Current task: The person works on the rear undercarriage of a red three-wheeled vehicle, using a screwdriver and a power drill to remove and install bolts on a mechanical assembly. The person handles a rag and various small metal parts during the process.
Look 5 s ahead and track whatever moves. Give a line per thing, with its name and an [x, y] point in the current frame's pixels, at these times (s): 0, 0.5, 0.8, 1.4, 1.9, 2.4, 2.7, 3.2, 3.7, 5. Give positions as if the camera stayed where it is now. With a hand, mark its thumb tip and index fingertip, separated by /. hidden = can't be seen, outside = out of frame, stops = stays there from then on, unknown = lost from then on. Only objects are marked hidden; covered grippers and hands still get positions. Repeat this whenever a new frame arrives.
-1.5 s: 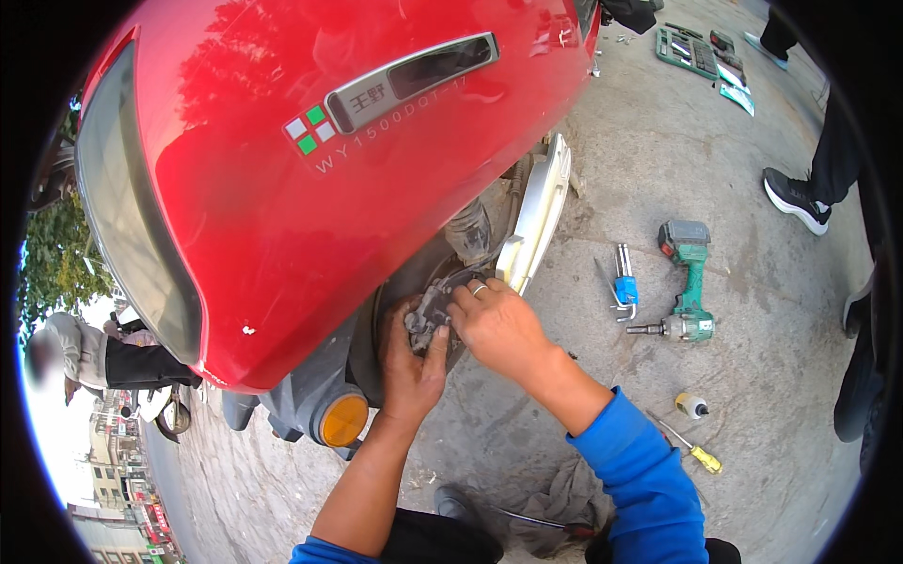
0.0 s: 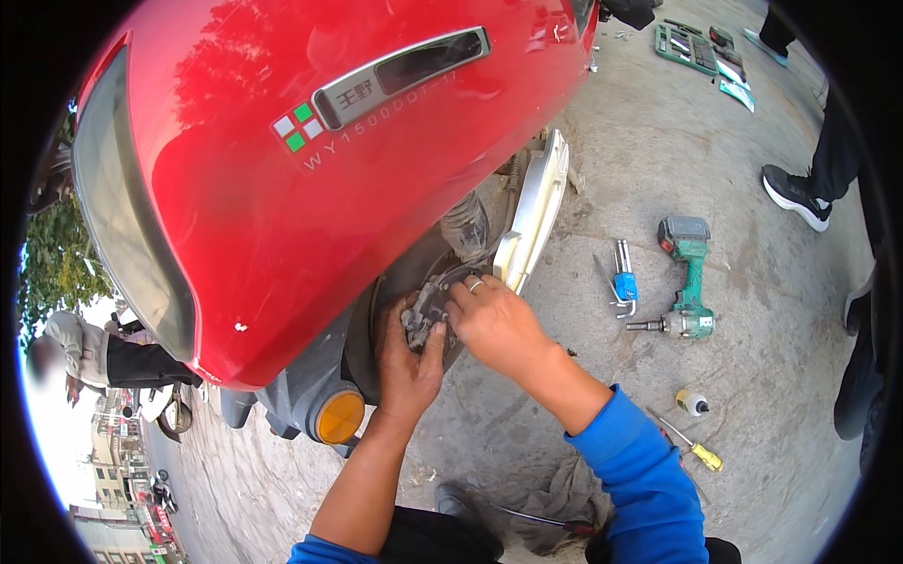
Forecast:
green cordless impact wrench: [690, 282] [690, 282] [690, 282] [690, 282] [690, 282] [690, 282] [690, 282] [687, 284] [732, 327] [548, 389]
left hand: [438, 326]/[416, 298] [438, 325]/[417, 296] [437, 325]/[416, 297] [438, 326]/[415, 297] [435, 325]/[412, 298] [428, 325]/[404, 298] [422, 324]/[402, 298] [416, 335]/[389, 306] [434, 322]/[410, 294] [443, 324]/[409, 290]
right hand: [464, 319]/[465, 314] [463, 319]/[464, 314] [463, 319]/[465, 316] [459, 319]/[462, 314] [460, 317]/[463, 314] [456, 322]/[460, 315] [556, 328]/[550, 318] [684, 293]/[669, 281] [738, 328]/[731, 300] [529, 389]/[535, 379]

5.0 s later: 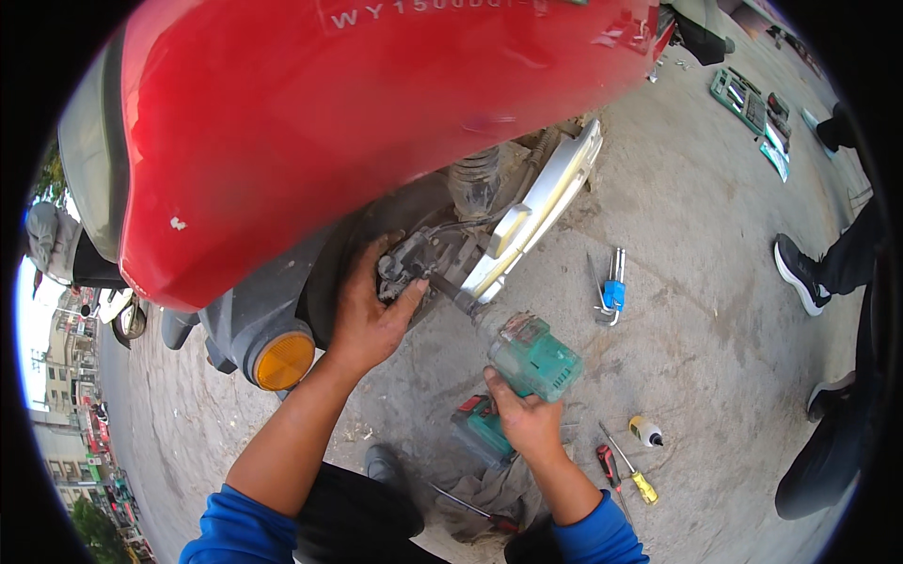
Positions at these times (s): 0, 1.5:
right hand: [492, 373]/[501, 364] [477, 378]/[476, 359]

